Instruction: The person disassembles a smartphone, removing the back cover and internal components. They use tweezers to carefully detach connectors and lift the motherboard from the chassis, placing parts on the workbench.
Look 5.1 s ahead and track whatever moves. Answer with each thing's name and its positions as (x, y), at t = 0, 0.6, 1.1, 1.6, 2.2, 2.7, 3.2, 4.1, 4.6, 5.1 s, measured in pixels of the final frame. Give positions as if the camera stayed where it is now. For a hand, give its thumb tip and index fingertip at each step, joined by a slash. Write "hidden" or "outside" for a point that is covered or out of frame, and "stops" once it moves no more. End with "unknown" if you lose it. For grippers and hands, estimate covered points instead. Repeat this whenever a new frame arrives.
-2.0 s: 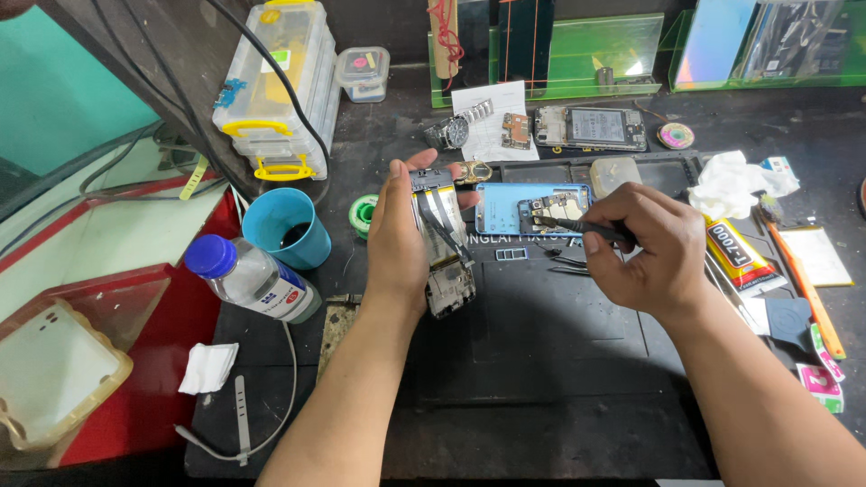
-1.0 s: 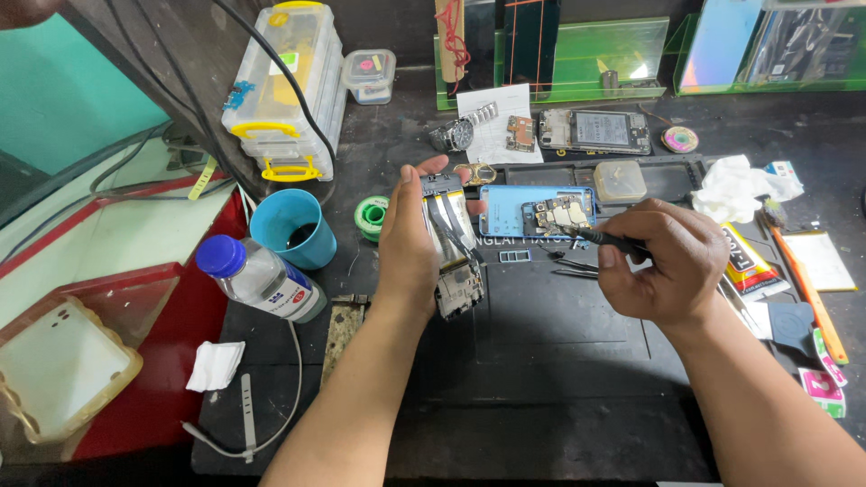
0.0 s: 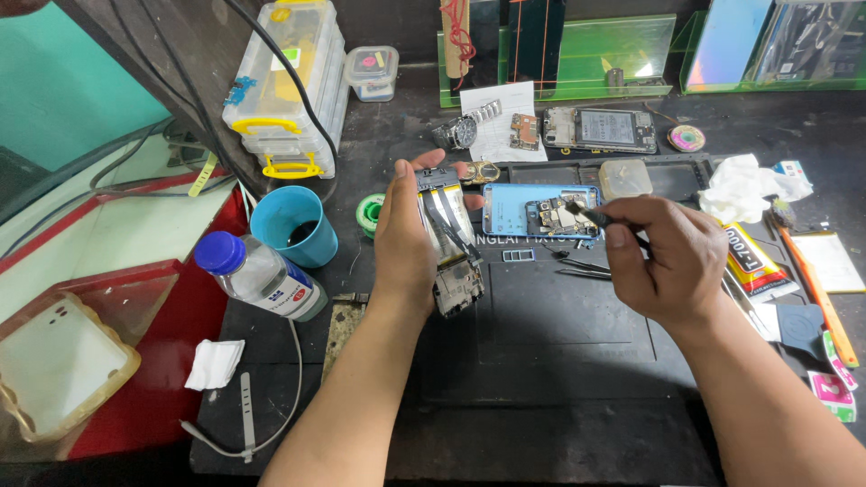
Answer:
opened smartphone chassis with battery: (449, 239) (438, 233) (434, 229) (444, 233) (492, 244) (510, 255) (511, 253) stops
black precision screwdriver: (606, 223) (564, 211) (532, 202) (562, 182) (564, 239) (560, 248) (559, 245) (582, 249) stops
left hand: (402, 163)/(442, 154) (378, 162)/(426, 151) (370, 158)/(420, 147) (387, 162)/(428, 148) (457, 203)/(502, 169) (495, 218)/(520, 177) (498, 218)/(530, 174) (510, 217)/(548, 208) (503, 213)/(543, 206) (504, 214)/(542, 201)
right hand: (618, 226)/(606, 210) (551, 208)/(549, 201) (524, 199)/(533, 200) (552, 190)/(549, 170) (578, 252)/(573, 234) (575, 263)/(568, 238) (575, 259)/(569, 239) (570, 256)/(585, 246) (556, 264)/(588, 224) (582, 247)/(577, 218)

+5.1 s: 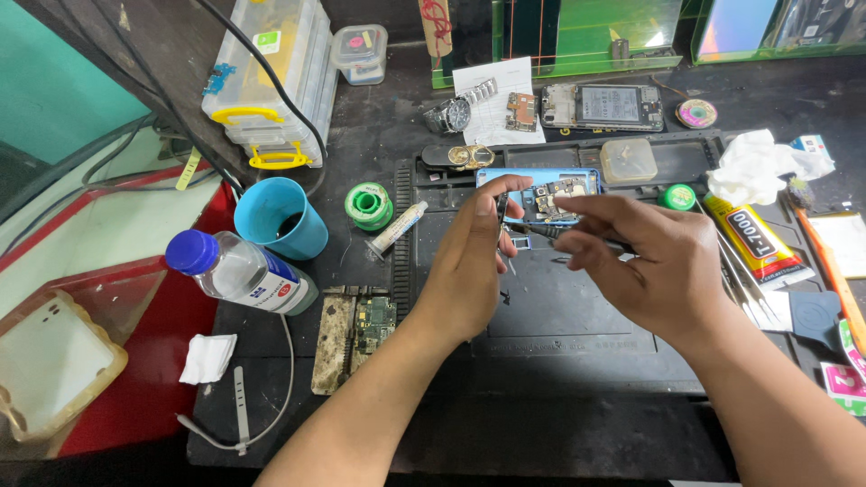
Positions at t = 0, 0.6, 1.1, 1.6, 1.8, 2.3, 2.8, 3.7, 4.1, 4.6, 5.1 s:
opened smartphone chassis with battery: (501, 241) (500, 242) (494, 241) (439, 229) (438, 229) (437, 229) (439, 230) (418, 220) (421, 220) (444, 233) (473, 240)
black precision screwdriver: (568, 235) (569, 237) (569, 234) (592, 222) (596, 231) (604, 232) (585, 222) (520, 188) (496, 175) (559, 208) (526, 232)
left hand: (482, 200)/(529, 185) (482, 203)/(527, 184) (472, 193)/(522, 178) (382, 160)/(441, 143) (376, 161)/(436, 142) (378, 159)/(437, 142) (378, 161)/(437, 142) (340, 160)/(404, 134) (340, 160)/(406, 132) (383, 173)/(463, 142) (438, 192)/(489, 158)
right hand: (570, 234)/(565, 202) (554, 246)/(557, 224) (553, 242)/(561, 225) (608, 212)/(592, 219) (615, 212)/(592, 228) (599, 232)/(599, 221) (568, 219)/(557, 200) (511, 188)/(517, 186) (504, 180)/(501, 173) (565, 222)/(551, 196) (538, 245)/(533, 228)

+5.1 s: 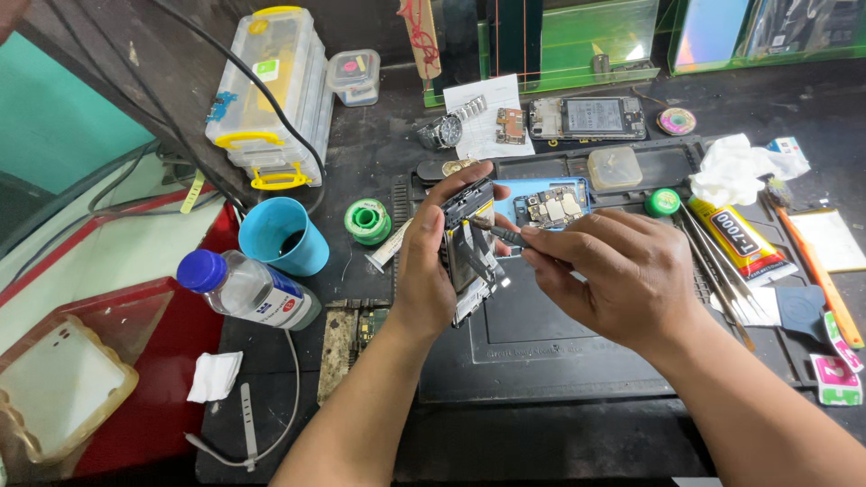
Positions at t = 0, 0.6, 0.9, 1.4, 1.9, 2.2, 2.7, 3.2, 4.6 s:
opened smartphone chassis with battery: (472, 250) (467, 246) (487, 234) (489, 240) (491, 251) (489, 251) (489, 254) (486, 254) (459, 252)
black precision screwdriver: (522, 241) (517, 236) (537, 237) (550, 240) (551, 236) (549, 235) (548, 238) (545, 237) (551, 218)
left hand: (438, 207)/(484, 173) (445, 207)/(487, 163) (468, 215)/(503, 172) (473, 211)/(503, 169) (470, 206)/(504, 176) (470, 200)/(505, 177) (469, 201)/(507, 180) (468, 199)/(503, 177) (417, 181)/(470, 165)
right hand: (534, 253)/(528, 236) (533, 249)/(527, 237) (547, 228)/(553, 255) (547, 232)/(557, 184) (547, 230)/(541, 210) (540, 245)/(542, 222) (524, 245)/(541, 231) (526, 244)/(536, 229) (565, 202)/(554, 245)

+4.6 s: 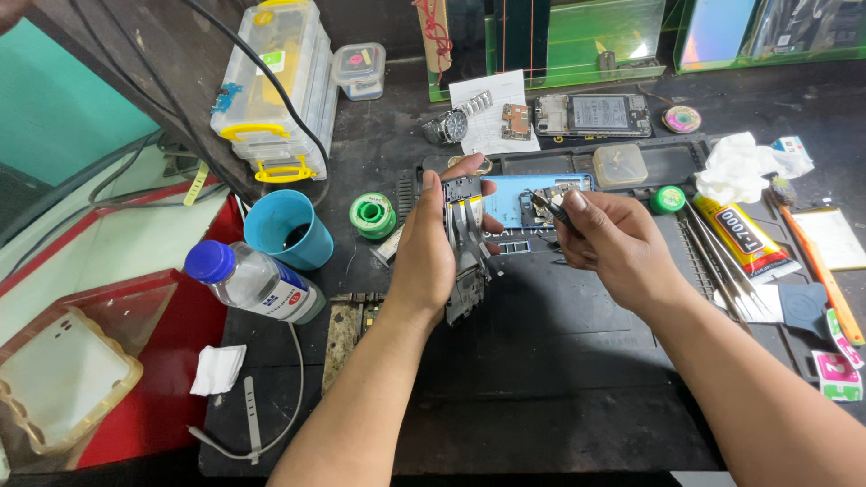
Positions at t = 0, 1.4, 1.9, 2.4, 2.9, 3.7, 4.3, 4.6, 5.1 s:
opened smartphone chassis with battery: (465, 246) (438, 234) (435, 232) (446, 232) (470, 234) (503, 238) stops
black precision screwdriver: (558, 214) (531, 198) (529, 201) (527, 205) (536, 218) (554, 225) (571, 226) (567, 227) (561, 222)
left hand: (426, 174)/(478, 159) (387, 163)/(442, 143) (380, 163)/(437, 142) (385, 164)/(462, 146) (436, 190)/(485, 158) (491, 202)/(511, 176) (497, 202)/(514, 188) (494, 199)/(514, 182) (488, 195)/(506, 177)
right hand: (572, 197)/(560, 241) (516, 192)/(522, 186) (502, 208)/(512, 203) (532, 209)/(517, 189) (542, 230)/(543, 210) (558, 216)/(562, 225) (546, 229)/(559, 201) (557, 219)/(565, 226) (542, 227)/(548, 216)

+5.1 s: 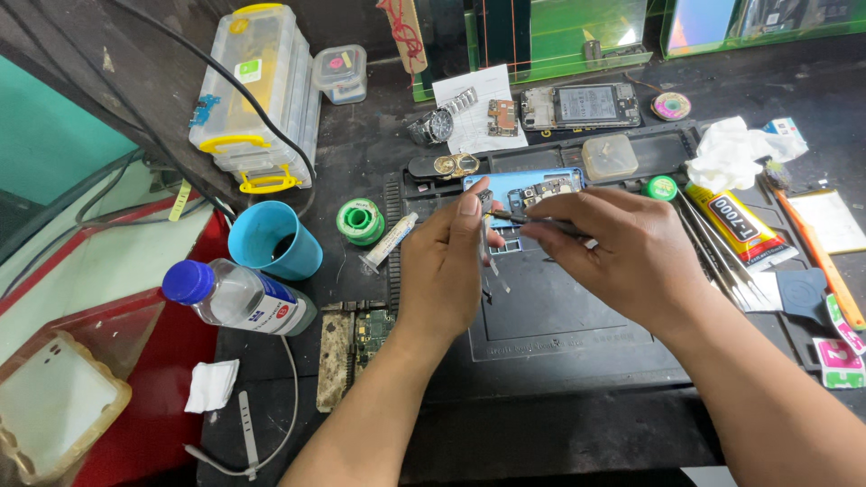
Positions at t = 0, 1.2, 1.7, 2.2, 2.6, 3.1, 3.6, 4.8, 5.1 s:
opened smartphone chassis with battery: (486, 243) (488, 246) (488, 245) (437, 239) stops
black precision screwdriver: (547, 225) (547, 229) (549, 225) (546, 217) (548, 224) (546, 218) (543, 219) (526, 192) (530, 188)
left hand: (469, 201)/(490, 180) (473, 202)/(497, 184) (471, 202)/(494, 180) (397, 174)/(441, 164) (398, 171)/(441, 163) (398, 172)/(442, 162) (400, 172)/(444, 162) (388, 171)/(428, 157) (381, 169)/(416, 152)
right hand: (527, 231)/(533, 219) (532, 229)/(532, 225) (526, 234)/(535, 218) (552, 196)/(548, 235) (552, 204)/(540, 238) (559, 218)/(544, 216) (554, 223)/(545, 214) (511, 183)/(510, 169) (501, 197)/(511, 194)

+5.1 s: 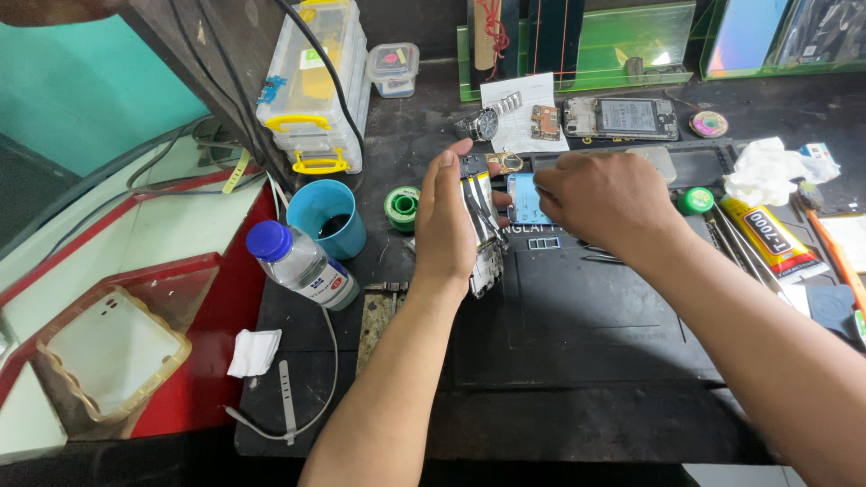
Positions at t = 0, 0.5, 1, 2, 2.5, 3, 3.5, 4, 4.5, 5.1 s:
opened smartphone chassis with battery: (483, 227) (491, 224) (504, 224) (511, 226) (541, 231) (532, 235) stops
black precision screwdriver: (581, 185) (596, 174) (590, 205) (586, 201) (593, 212) (596, 221) (581, 216) (576, 215) (591, 217) (591, 218)
left hand: (447, 155)/(474, 144) (454, 155)/(491, 145) (465, 167)/(519, 152) (486, 178)/(528, 157) (543, 197)/(553, 176) (525, 190)/(542, 188) stops
right hand: (548, 193)/(556, 192) (588, 168)/(570, 152) (617, 210)/(581, 180) (589, 206)/(587, 193) (600, 201)/(614, 228) (584, 210)/(598, 173) (586, 202)/(623, 238) (581, 205)/(623, 239) (570, 219)/(588, 214) (563, 229)/(587, 200)

